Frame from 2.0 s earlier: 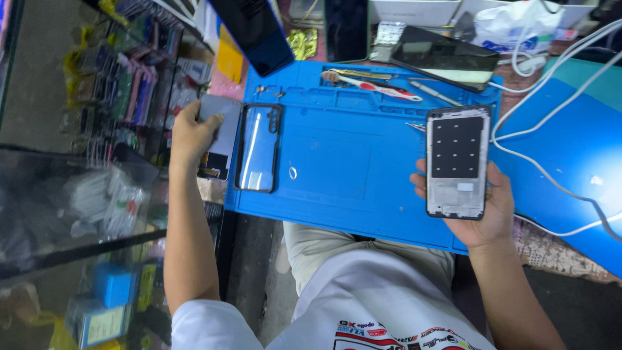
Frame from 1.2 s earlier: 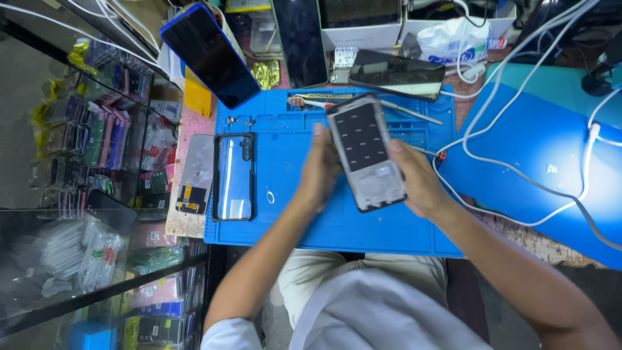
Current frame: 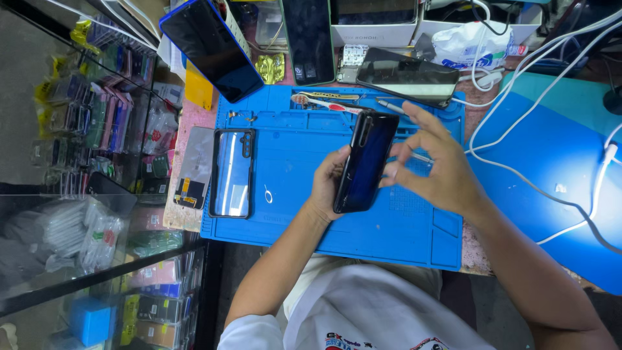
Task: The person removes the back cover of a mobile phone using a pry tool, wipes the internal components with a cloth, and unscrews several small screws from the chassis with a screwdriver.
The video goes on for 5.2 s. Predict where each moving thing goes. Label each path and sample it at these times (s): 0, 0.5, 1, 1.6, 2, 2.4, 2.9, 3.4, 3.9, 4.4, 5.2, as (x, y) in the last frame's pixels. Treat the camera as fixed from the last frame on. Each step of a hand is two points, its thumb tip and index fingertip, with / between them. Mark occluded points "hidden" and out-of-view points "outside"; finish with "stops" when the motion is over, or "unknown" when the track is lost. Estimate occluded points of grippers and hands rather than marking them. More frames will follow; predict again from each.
dark blue smartphone: (366, 161) (361, 162) (353, 204) (339, 195) (338, 195) (333, 191) (358, 224) (361, 272) stops
metal craft knife: (408, 115) (408, 115) (422, 122) (417, 125) (413, 122) (376, 166) (400, 166) (396, 190) (420, 230) (423, 227) (422, 238)
left hand: (345, 147)/(386, 140) (341, 145)/(377, 137) (326, 186)/(369, 174) (293, 180)/(353, 168) (287, 181)/(351, 169) (304, 183)/(342, 164) (255, 214)/(332, 192) (329, 256)/(377, 260) (332, 257)/(379, 261) stops
right hand: (393, 171)/(405, 166) (389, 166)/(398, 169) (428, 132)/(434, 123) (441, 137)/(435, 132) (434, 137)/(430, 131) (391, 164)/(391, 160) (392, 190)/(382, 182) (399, 199)/(397, 186) (400, 249)/(396, 237) (401, 248)/(393, 233) (402, 252)/(393, 232)

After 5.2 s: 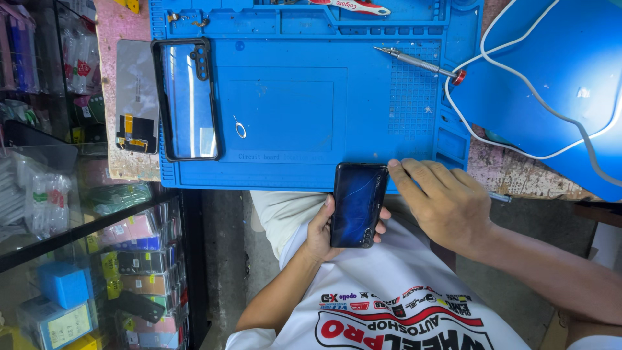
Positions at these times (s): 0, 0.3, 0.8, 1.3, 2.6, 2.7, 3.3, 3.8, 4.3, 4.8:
dark blue smartphone: (358, 205) (357, 204) (359, 202) (353, 211) (334, 36) (334, 38) (333, 38) (331, 45) (331, 53) (338, 53)
metal craft knife: (449, 183) (447, 177) (452, 156) (461, 156) outside outside outside (486, 31) (439, 62) (477, 47)
left hand: (326, 195)/(377, 194) (326, 194)/(375, 192) (327, 192)/(377, 191) (334, 232)/(367, 208) (359, 60)/(367, 14) (361, 63)/(367, 15) (360, 60)/(368, 30) (360, 65)/(370, 18) (348, 69)/(365, 28) (342, 66)/(362, 30)
right hand: (406, 186)/(396, 163) (405, 189)/(391, 162) (400, 175)/(397, 169) (407, 200)/(402, 171) (405, 34)/(410, 15) (408, 29)/(412, 13) (409, 35)/(411, 19) (395, 57)/(404, 49) (389, 73)/(390, 54) (390, 72)/(392, 55)

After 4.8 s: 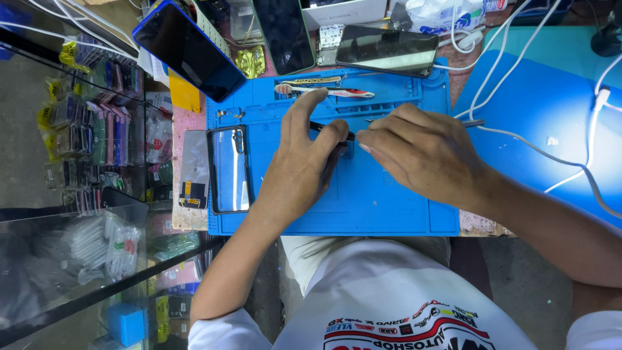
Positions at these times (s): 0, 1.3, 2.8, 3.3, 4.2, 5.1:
dark blue smartphone: (332, 142) (328, 133) (329, 118) (315, 138) (330, 143) (336, 134)
metal craft knife: (422, 131) (377, 129) hidden hidden hidden hidden
yellow plastic card: (185, 92) (185, 92) (351, 136) (376, 131) (390, 138) (437, 140)
left hand: (338, 150)/(345, 129) (354, 137)/(340, 122) (363, 133)/(357, 114) (343, 149)/(330, 126) (355, 146)/(340, 126) (349, 149)/(346, 114)
right hand: (369, 151)/(366, 141) (370, 139)/(366, 135) (274, 181)/(261, 167) (375, 108)/(364, 95) (380, 141)/(365, 115) (384, 156)/(372, 124)

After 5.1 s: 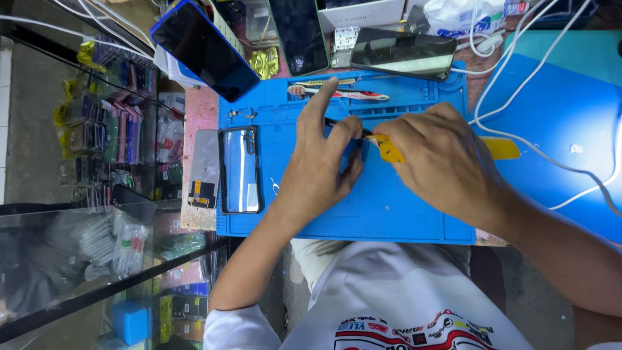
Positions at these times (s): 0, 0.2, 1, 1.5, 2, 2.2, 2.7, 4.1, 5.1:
dark blue smartphone: (348, 139) (346, 138) (348, 139) (327, 171) (336, 170) (339, 168) (370, 147) (357, 161) (373, 145)
yellow plastic card: (445, 149) (435, 146) (431, 146) (375, 126) stops
left hand: (359, 154)/(358, 121) (359, 152)/(359, 122) (366, 148)/(356, 118) (355, 174)/(333, 156) (359, 182)/(348, 162) (358, 181)/(350, 159) (280, 170)/(262, 151) (157, 77)/(155, 75) (242, 169)/(206, 147)
right hand: (393, 162)/(382, 131) (381, 153)/(381, 135) (378, 156)/(376, 133) (366, 137)/(364, 91) (369, 162)/(360, 144) (371, 176)/(366, 161) (418, 152)/(414, 132) (404, 166)/(397, 145) (420, 145)/(409, 126)

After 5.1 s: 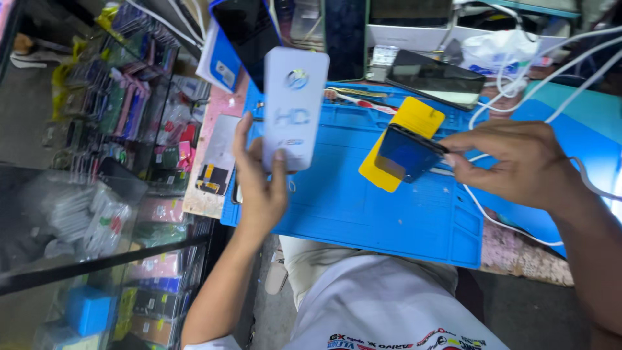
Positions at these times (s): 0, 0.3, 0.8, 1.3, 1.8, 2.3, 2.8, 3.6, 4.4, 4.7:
dark blue smartphone: (410, 154) (417, 156) (413, 155) (423, 155) (430, 162) (432, 162) (429, 163) (379, 161) (374, 165) (373, 165)
metal craft knife: hidden hidden hidden hidden hidden hidden (461, 172) (469, 169) (525, 213) (525, 213)
white HD plastic card: (294, 109) (451, 80) (468, 132) (475, 128) (478, 132) (387, 67) (428, 123) (428, 123) (412, 129) (406, 129)
left hand: (282, 151)/(253, 123) (391, 155)/(416, 116) (426, 174)/(439, 153) (433, 177)/(435, 156) (426, 176)/(441, 158) (362, 75)/(373, 55) (439, 192)/(445, 165) (394, 170)/(392, 159) (396, 174)/(388, 153) (396, 173)/(388, 153)
right hand: (456, 162)/(449, 143) (452, 165)/(449, 147) (444, 166)/(446, 142) (443, 167)/(443, 146) (449, 171)/(449, 155) (466, 177)/(470, 167) (461, 178)/(464, 162) (406, 168)/(406, 154) (415, 135)/(413, 106) (387, 155)/(382, 110)

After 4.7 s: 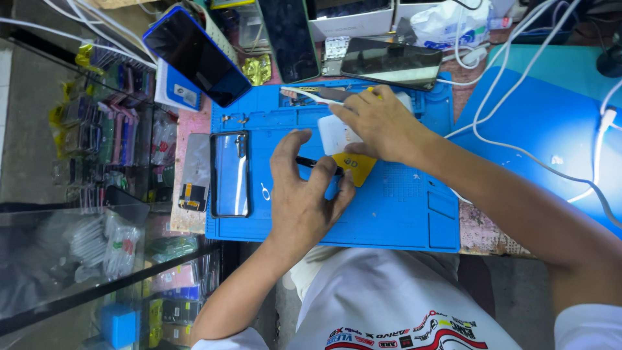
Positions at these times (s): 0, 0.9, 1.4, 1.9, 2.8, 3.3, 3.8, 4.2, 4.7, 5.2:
dark blue smartphone: (321, 173) (326, 164) (329, 162) (326, 160) (331, 159) (328, 159) (358, 196) (366, 193) (369, 187) (360, 188)
yellow plastic card: (358, 156) (358, 156) (358, 156) (358, 156) (358, 156) (358, 156) (358, 156) (366, 132) (363, 134) (174, 121)
white HD plastic card: (360, 124) (382, 157) (415, 161) (417, 147) (404, 163) (403, 166) (436, 197) (418, 208) (421, 199) (413, 198)
left hand: (347, 176)/(331, 159) (349, 166)/(332, 146) (349, 169)/(335, 145) (345, 179)/(331, 144) (344, 168)/(333, 141) (344, 169)/(333, 144) (379, 206)/(362, 187) (356, 166)/(329, 139) (353, 156)/(339, 134) (174, 130)/(178, 139)
right hand: (350, 152)/(335, 109) (371, 167)/(358, 144) (371, 174)/(360, 153) (377, 164)/(369, 155) (362, 175)/(362, 158) (360, 178)/(360, 159) (404, 210)/(392, 188) (413, 212)/(402, 189) (407, 199)/(411, 180) (397, 200)/(402, 179)

